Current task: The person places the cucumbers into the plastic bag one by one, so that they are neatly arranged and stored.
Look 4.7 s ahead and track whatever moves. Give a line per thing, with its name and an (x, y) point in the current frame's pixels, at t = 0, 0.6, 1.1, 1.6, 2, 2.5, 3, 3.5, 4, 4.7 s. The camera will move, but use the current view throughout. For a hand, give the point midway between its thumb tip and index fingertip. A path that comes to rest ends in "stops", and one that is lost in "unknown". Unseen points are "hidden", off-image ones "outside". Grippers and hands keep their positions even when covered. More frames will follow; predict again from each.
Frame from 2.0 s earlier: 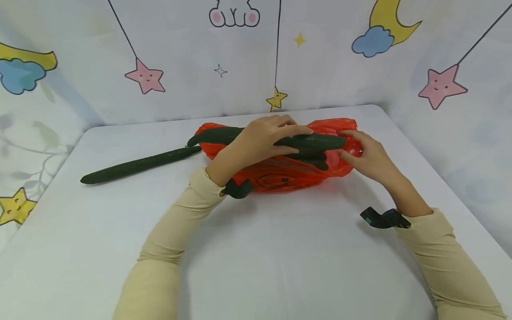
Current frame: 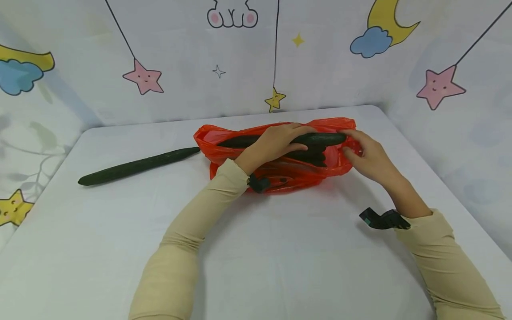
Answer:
left hand: (314, 140) (313, 138) (312, 139) (304, 140) (291, 142) (273, 142) (253, 143) (217, 139) (194, 138) (175, 151)

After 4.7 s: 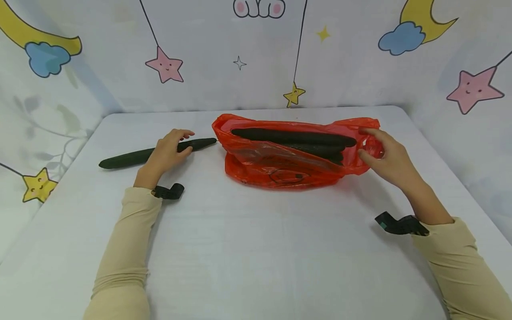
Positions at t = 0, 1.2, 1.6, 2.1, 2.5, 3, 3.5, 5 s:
dark green cucumber: (158, 153) (159, 150) (161, 146) (168, 134) (175, 127) (192, 124) (224, 121) (305, 137)
left hand: (193, 142) (183, 146) (184, 141) (184, 127) (192, 123) (209, 122) (242, 122) (322, 140)

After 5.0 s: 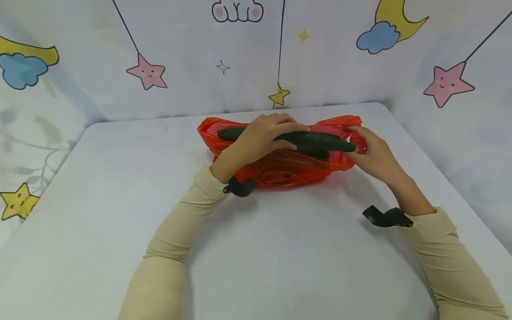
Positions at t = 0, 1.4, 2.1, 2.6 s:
left hand: (304, 139) (302, 139) (281, 138) (224, 114)
right hand: (347, 139) (346, 138) (344, 138) (341, 118)

